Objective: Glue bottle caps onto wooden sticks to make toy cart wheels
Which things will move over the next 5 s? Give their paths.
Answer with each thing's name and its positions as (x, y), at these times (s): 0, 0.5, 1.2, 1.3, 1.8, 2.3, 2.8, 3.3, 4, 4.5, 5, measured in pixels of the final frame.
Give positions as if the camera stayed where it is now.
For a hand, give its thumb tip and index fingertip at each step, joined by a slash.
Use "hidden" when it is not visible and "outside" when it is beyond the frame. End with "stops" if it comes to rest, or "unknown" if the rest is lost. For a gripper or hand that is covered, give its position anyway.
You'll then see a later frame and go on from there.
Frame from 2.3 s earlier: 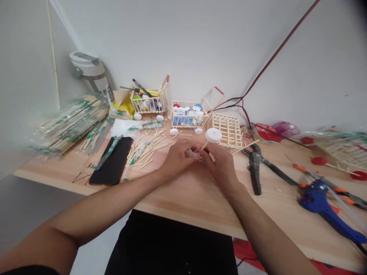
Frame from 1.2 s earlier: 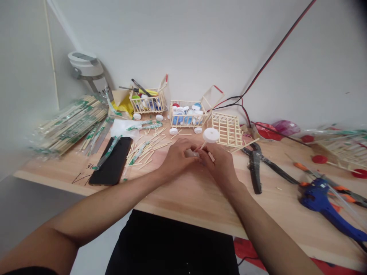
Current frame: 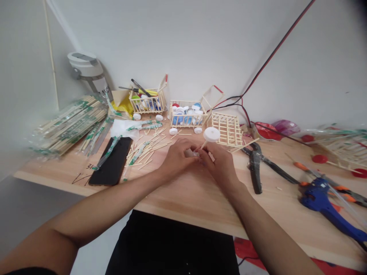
wooden stick with white cap wheel: (211, 135) (210, 136) (209, 136) (209, 136) (208, 136) (207, 136) (207, 136) (207, 137) (205, 136) stops

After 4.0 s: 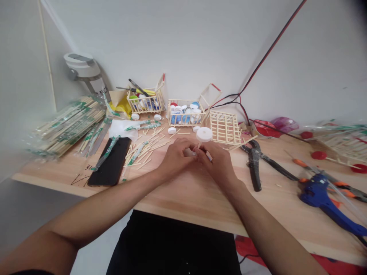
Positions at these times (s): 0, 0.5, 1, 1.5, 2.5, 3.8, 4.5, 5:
wooden stick with white cap wheel: (204, 134) (201, 134) (201, 134) (201, 134) (202, 135) (216, 135) (217, 133) (222, 133)
left hand: (202, 156)/(197, 154) (200, 156)/(196, 155) (200, 155)/(196, 154) (200, 156)/(196, 154) (201, 156)/(197, 154) (201, 158)/(200, 151) (201, 158)/(203, 144) (199, 157)/(201, 149)

